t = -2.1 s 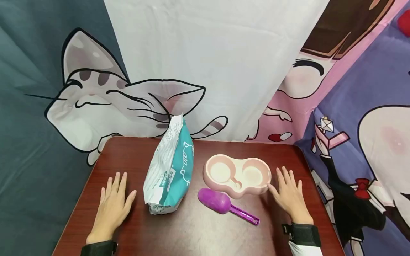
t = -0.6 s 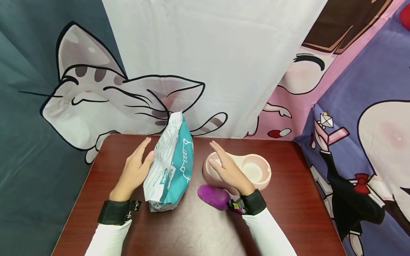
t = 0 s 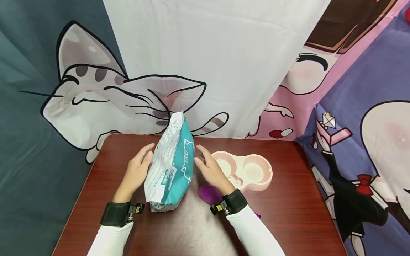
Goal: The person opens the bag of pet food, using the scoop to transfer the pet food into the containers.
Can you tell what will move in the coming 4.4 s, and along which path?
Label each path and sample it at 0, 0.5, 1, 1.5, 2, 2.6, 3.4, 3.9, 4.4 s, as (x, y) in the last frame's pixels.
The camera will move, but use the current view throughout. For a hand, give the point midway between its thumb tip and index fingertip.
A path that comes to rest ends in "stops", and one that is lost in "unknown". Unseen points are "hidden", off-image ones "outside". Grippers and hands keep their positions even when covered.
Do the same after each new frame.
left hand: (148, 147) (165, 132) (172, 130) (176, 125) (175, 122) (177, 120) (172, 120) stops
right hand: (192, 150) (183, 131) (179, 126) (179, 123) stops

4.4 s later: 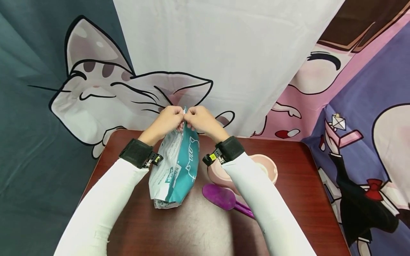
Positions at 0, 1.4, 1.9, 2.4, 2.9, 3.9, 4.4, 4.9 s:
left hand: (177, 118) (179, 119) (182, 119) (178, 119) (180, 121) (181, 124) (180, 126) (175, 126)
right hand: (183, 121) (185, 117) (186, 115) (183, 119) (183, 124) (186, 123) (185, 126) (191, 126)

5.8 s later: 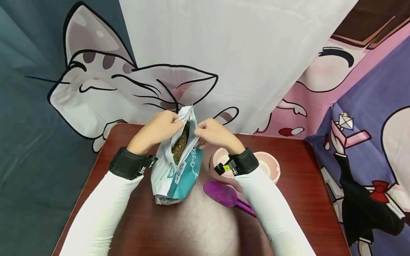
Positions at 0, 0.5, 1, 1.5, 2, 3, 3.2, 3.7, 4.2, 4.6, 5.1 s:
left hand: (170, 125) (176, 136) (175, 130) (170, 127) (164, 155) (168, 133) (165, 132) (148, 128) (169, 129) (162, 125) (156, 132)
right hand: (195, 135) (186, 140) (188, 137) (192, 132) (189, 153) (192, 141) (195, 143) (208, 144) (203, 140) (209, 134) (201, 143)

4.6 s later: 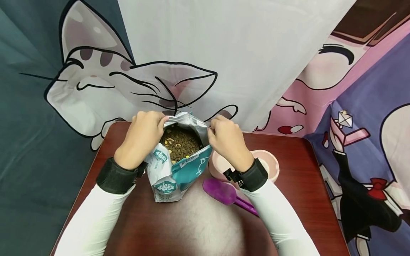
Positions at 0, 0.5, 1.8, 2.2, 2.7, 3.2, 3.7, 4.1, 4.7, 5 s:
teal and white pet food bag: (176, 157) (177, 157) (166, 150) (168, 155) (170, 159) (169, 155) (166, 154) (163, 157) stops
left hand: (161, 123) (154, 130) (161, 130) (176, 147) (185, 155) (185, 150) (179, 144) (175, 146) stops
right hand: (209, 133) (200, 141) (185, 159) (195, 172) (200, 178) (201, 174) (214, 171) (235, 192) (237, 203) (236, 202)

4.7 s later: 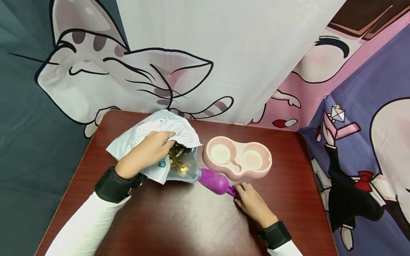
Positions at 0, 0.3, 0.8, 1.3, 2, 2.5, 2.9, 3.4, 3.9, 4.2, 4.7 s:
purple plastic scoop: (224, 186) (224, 187) (223, 187) (219, 195) (216, 200) (216, 202) (220, 197) (229, 184) stops
right hand: (230, 194) (229, 193) (228, 193) (225, 201) (224, 208) (224, 208) (225, 205) (237, 188) (248, 186) (245, 188) (230, 199)

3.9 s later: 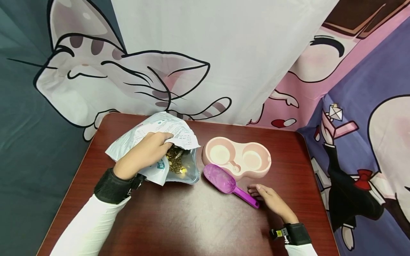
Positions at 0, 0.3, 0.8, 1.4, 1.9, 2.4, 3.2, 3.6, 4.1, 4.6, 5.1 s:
purple plastic scoop: (229, 185) (229, 185) (227, 187) (231, 180) (225, 177) (209, 182) (197, 172) (191, 168) (185, 166) (184, 166) (190, 171)
right hand: (248, 186) (244, 188) (229, 200) (234, 191) (232, 184) (215, 185) (201, 179) (192, 173) (186, 170) (184, 169) (191, 174)

